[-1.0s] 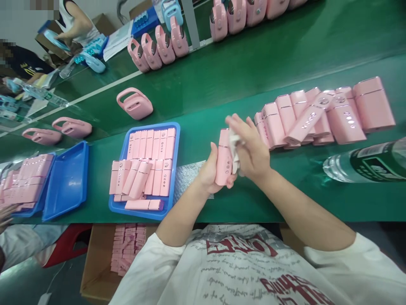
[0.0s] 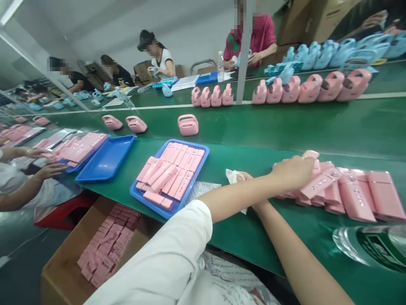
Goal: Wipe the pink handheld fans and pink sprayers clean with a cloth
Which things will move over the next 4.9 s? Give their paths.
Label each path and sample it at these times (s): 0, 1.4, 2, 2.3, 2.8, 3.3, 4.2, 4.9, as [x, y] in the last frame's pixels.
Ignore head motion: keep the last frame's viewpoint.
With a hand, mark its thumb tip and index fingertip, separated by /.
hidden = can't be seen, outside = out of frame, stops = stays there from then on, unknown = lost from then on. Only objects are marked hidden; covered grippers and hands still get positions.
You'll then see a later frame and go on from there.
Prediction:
white cloth: [235, 179] [242, 180] [243, 178] [239, 173] [217, 172] [207, 181] [235, 175] [225, 175]
slim pink handheld device: [310, 161] [307, 174] stops
pink device with carry handle: [188, 125] [205, 132] [214, 177] [215, 180] [209, 179] [208, 176] [213, 179] [222, 190]
left hand: [314, 175]/[317, 169] [197, 124]/[204, 121] [209, 174]/[214, 161] [212, 177]/[215, 171] [205, 170]/[209, 166] [204, 169]/[209, 167] [192, 172]/[196, 178] [205, 172]/[233, 186]
right hand: [234, 174]/[234, 173] [241, 172]/[241, 169] [244, 169]/[248, 170] [243, 171]/[242, 168] [218, 184]/[210, 172] [214, 189]/[206, 177] [238, 174]/[231, 171] [234, 184]/[224, 175]

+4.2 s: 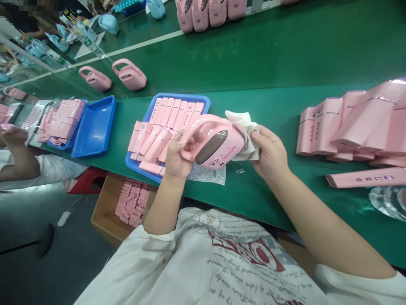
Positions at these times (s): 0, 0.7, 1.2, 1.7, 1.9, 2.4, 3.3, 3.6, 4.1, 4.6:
white cloth: [245, 132] [231, 135] [249, 123] [244, 128] [244, 127] [212, 154] [262, 112] [270, 107] [271, 103] [274, 102]
pink device with carry handle: [214, 142] [227, 157] [232, 157] [241, 155] [241, 153] [226, 138] [248, 149] [255, 147] [261, 142] [262, 143]
left hand: [182, 135]/[190, 144] [199, 135]/[241, 148] [213, 158]/[239, 145] [242, 167]/[247, 142] [241, 164]/[244, 139] [213, 129]/[222, 119] [236, 146]/[242, 144] [236, 146]/[244, 138] [235, 141]/[239, 118] [234, 149]/[239, 121]
right hand: [251, 131]/[238, 127] [244, 147]/[229, 135] [256, 134]/[245, 129] [256, 125]/[249, 134] [254, 124]/[248, 133] [224, 166]/[211, 159] [303, 115]/[260, 116] [293, 110]/[273, 115] [291, 110]/[272, 111] [303, 107]/[270, 115]

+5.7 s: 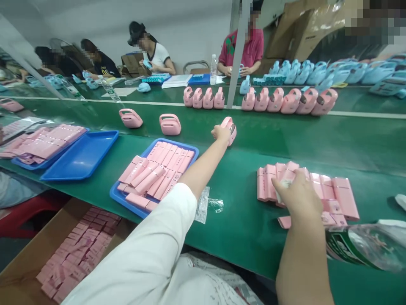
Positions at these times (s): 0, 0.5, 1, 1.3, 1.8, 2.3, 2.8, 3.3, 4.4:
white cloth: [282, 188] [286, 183] [250, 140] [235, 121] [221, 134] [206, 147] [204, 188] [228, 181] [202, 182]
slim pink handheld device: [289, 175] [287, 168] [253, 142] [263, 147] stops
pink device with carry handle: [170, 125] [170, 125] [170, 125] [170, 125] [170, 127] [181, 145] [182, 170] [191, 173] [188, 178]
left hand: [230, 127]/[225, 126] [212, 119]/[210, 117] [131, 166]/[132, 168] [134, 163]/[135, 166] [129, 163]/[129, 167] [119, 162]/[120, 165] [124, 157]/[124, 150] [190, 182]/[191, 177] [179, 175]/[193, 176]
right hand: [271, 177]/[290, 172] [271, 177]/[289, 167] [235, 143]/[243, 143] [227, 119]/[238, 114] [180, 125]/[181, 120] [194, 142]/[197, 141] [192, 166]/[196, 171] [223, 180]/[226, 165] [187, 200]/[184, 181]

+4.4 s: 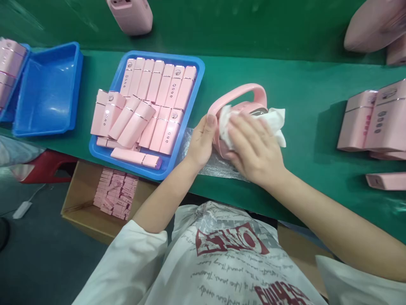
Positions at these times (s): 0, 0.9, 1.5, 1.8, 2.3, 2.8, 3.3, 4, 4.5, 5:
white cloth: [263, 124] [265, 130] [280, 117] [280, 116] [274, 106] [274, 116] [299, 105] [309, 97] [304, 106] [357, 81]
pink device with carry handle: [238, 117] [237, 119] [251, 125] [251, 122] [243, 119] [244, 125] [279, 136] [290, 130] [290, 136] [338, 122]
pink device with carry handle: [132, 14] [132, 14] [132, 14] [132, 14] [132, 14] [132, 14] [132, 14] outside [231, 66] [238, 59]
left hand: [211, 113]/[233, 114] [218, 124]/[231, 122] [226, 140]/[242, 121] [227, 137]/[243, 119] [219, 128]/[236, 117] [222, 126]/[229, 118] [298, 86]/[290, 41] outside [224, 40]/[222, 62] [294, 161]/[288, 86]
right hand: [226, 156]/[222, 124] [224, 168]/[230, 129] [280, 127]/[268, 103] [280, 128]/[271, 103] [265, 136]/[267, 100] [278, 121]/[259, 106] [301, 109]/[285, 111] [319, 97]/[294, 106] [314, 106]/[296, 108] [365, 84]/[331, 92]

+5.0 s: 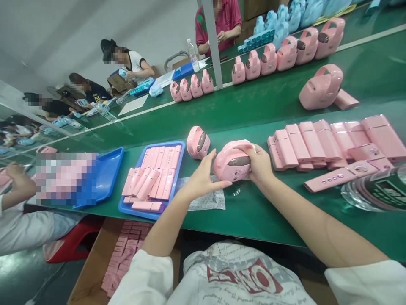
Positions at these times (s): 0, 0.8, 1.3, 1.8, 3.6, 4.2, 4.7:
white cloth: [243, 142] [271, 134] [229, 157] [229, 167] [248, 150] [289, 148] [277, 146]
pink device with carry handle: [233, 163] [218, 152] [221, 150] [220, 152] [229, 162] [235, 140] [222, 113]
left hand: [231, 185]/[216, 150] [202, 156]/[216, 151] [206, 154]/[224, 153] [205, 157]/[229, 161] [211, 163]/[225, 164] [244, 155]/[224, 142] [231, 121]/[213, 114]
right hand: [242, 144]/[241, 147] [277, 136]/[278, 122] [232, 172]/[221, 160] [223, 184]/[204, 185] [246, 147]/[232, 150] [278, 151]/[290, 149] [276, 151]/[280, 139]

